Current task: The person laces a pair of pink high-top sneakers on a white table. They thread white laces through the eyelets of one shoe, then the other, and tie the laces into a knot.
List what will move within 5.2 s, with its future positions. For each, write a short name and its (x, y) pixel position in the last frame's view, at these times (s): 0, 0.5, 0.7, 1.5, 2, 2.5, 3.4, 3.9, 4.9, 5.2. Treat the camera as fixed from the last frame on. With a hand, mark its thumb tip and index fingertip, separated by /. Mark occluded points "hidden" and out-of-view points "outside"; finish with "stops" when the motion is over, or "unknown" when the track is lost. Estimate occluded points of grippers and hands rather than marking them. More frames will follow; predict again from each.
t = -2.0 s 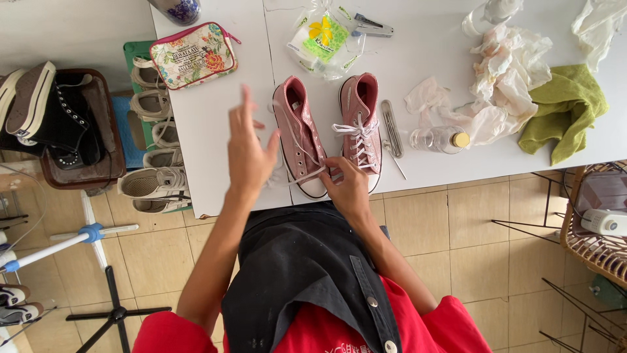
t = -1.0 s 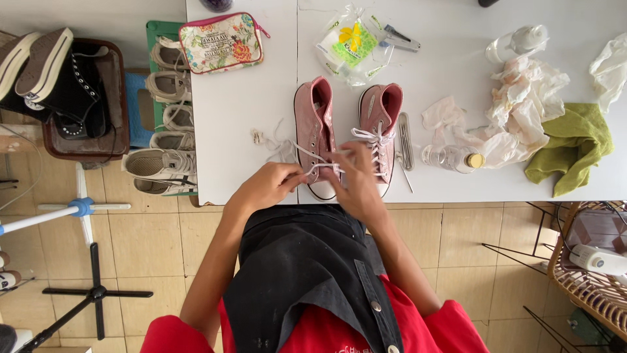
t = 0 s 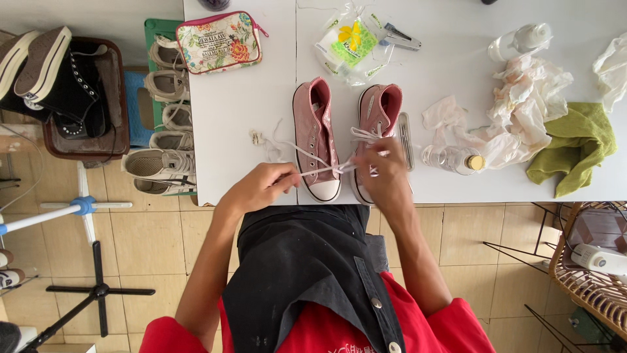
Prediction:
white shoelace: (321, 170) (316, 173) (320, 166) (312, 182) (340, 166) (347, 169) (339, 151) (370, 166) (365, 167) (370, 149)
left hand: (299, 179)/(297, 188) (298, 180)/(297, 190) (290, 178)/(290, 187) (303, 189)/(300, 200) (322, 195)/(316, 204) (303, 180)/(302, 192) (323, 197)/(320, 206) (321, 189)/(318, 196) (311, 164)/(318, 168) (311, 166)/(316, 171)
right hand: (350, 158)/(359, 168) (328, 171)/(325, 175) (354, 160)/(353, 152) (319, 158)/(321, 158) (365, 148)/(387, 121) (383, 161)/(386, 164) (323, 164)/(334, 137) (314, 191)/(313, 171) (322, 185)/(324, 184) (323, 182)/(329, 190)

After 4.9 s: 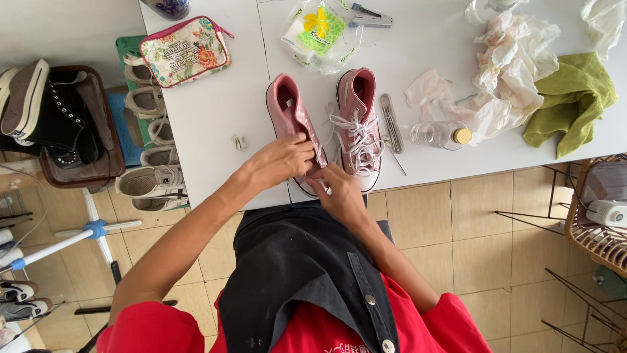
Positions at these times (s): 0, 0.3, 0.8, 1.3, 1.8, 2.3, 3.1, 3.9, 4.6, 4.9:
pink high-top sneaker: (295, 129) (293, 130) (289, 128) (290, 133) (289, 135) (289, 143) (289, 143) (289, 143) (291, 150) (293, 136)
white shoelace: (327, 163) (330, 144) (330, 144) (314, 150) (297, 176) (307, 176) (319, 260) (292, 282) (276, 201) (285, 188)
left hand: (296, 161)/(303, 164) (297, 163)/(302, 168) (293, 174)/(308, 160) (304, 174)/(303, 167) (303, 175)/(300, 165) (303, 175)/(304, 172) (317, 179)/(319, 179) (301, 174)/(289, 165) (260, 163)/(258, 156) (262, 217)/(250, 192)
right hand: (306, 181)/(309, 180) (307, 179)/(314, 185) (304, 172)/(311, 172) (302, 175)/(306, 176) (306, 171)/(303, 164) (325, 150)/(315, 136) (344, 167)/(338, 170) (298, 170)/(297, 159) (296, 192)/(299, 140) (313, 197)/(318, 139)

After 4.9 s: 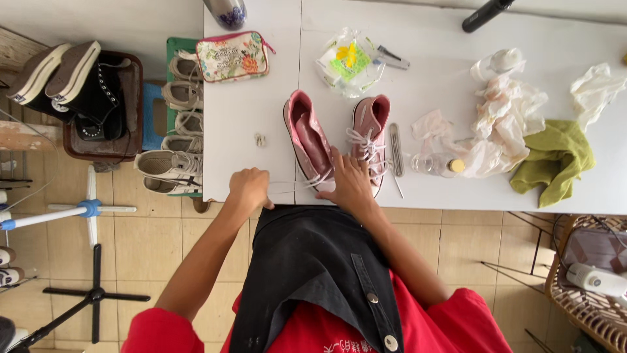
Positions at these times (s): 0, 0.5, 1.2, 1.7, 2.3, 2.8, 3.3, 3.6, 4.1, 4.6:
white shoelace: (299, 182) (283, 159) (309, 175) (336, 191) (310, 162) (271, 171) (323, 175) stops
left hand: (269, 209)/(262, 186) (247, 134)/(263, 143) (286, 196)/(284, 194) (327, 209)/(308, 226) (263, 173)/(263, 160) (324, 158)/(324, 151) (307, 157)/(309, 156) (328, 165)/(314, 166) (323, 169)/(313, 172) (322, 173)/(313, 175)
right hand: (319, 198)/(334, 148) (316, 195)/(329, 149) (321, 198)/(334, 161) (322, 195)/(337, 161) (331, 173)/(329, 167) (339, 171)/(335, 168) (338, 170)/(334, 163) (339, 167)/(334, 168) stops

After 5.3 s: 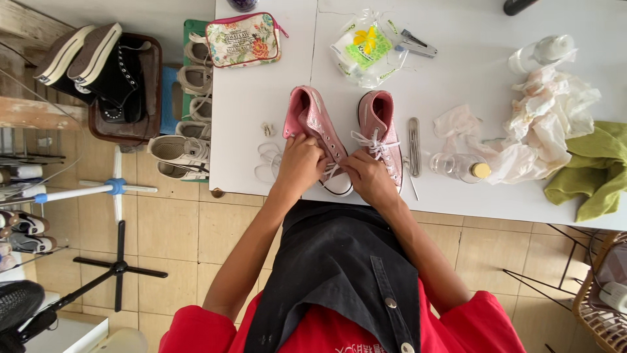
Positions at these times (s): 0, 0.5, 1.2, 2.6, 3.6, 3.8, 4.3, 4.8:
white shoelace: (331, 171) (335, 170) (329, 180) (301, 232) hidden hidden hidden (300, 124)
left hand: (327, 162)/(319, 164) (328, 158)/(320, 156) (332, 187)/(321, 181) (283, 205)/(275, 207) unknown
right hand: (344, 165)/(340, 165) (347, 166)/(344, 159) (368, 185)/(353, 178) (333, 253)/(320, 245) unknown

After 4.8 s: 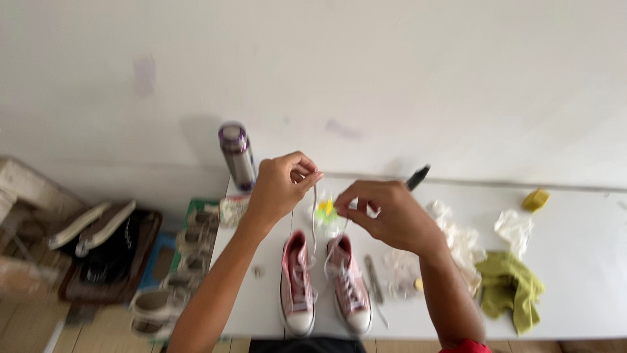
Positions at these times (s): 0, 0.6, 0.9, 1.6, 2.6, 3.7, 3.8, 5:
white shoelace: (315, 230) (299, 292) (298, 294) (298, 290) (305, 289) (304, 290) (304, 291) (307, 285)
left hand: (318, 176)/(316, 172) (292, 313)/(287, 300) (297, 316)/(296, 299) (296, 316)/(292, 301) (303, 302)/(301, 300) (295, 297)/(296, 297) (295, 299)/(295, 299) (303, 296)/(305, 284)
right hand: (342, 211)/(337, 208) (306, 310)/(304, 304) (303, 308)/(304, 307) (302, 297)/(299, 291) (310, 304)/(307, 302) (312, 302)/(311, 298) (312, 302)/(312, 298) (316, 291)/(316, 289)

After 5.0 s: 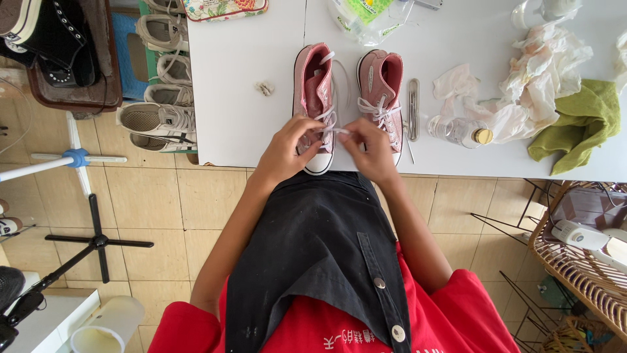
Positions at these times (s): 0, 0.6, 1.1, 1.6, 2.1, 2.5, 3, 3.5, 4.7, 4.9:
pink high-top sneaker: (313, 106) (313, 106) (314, 107) (319, 111) (327, 124) stops
white shoelace: (328, 127) (317, 125) (318, 135) (317, 139) (319, 142) (354, 182) (365, 294) hidden hidden hidden
left hand: (322, 143)/(326, 129) (307, 150)/(305, 148) (312, 157)/(304, 141) (303, 158)/(303, 133) (325, 188)/(319, 187) (355, 271)/(346, 263) outside unknown
right hand: (339, 135)/(339, 132) (319, 141)/(319, 134) (326, 133)/(334, 130) (325, 147)/(324, 138) (342, 144)/(337, 131) (332, 162)/(332, 152) (377, 248)/(381, 246) unknown

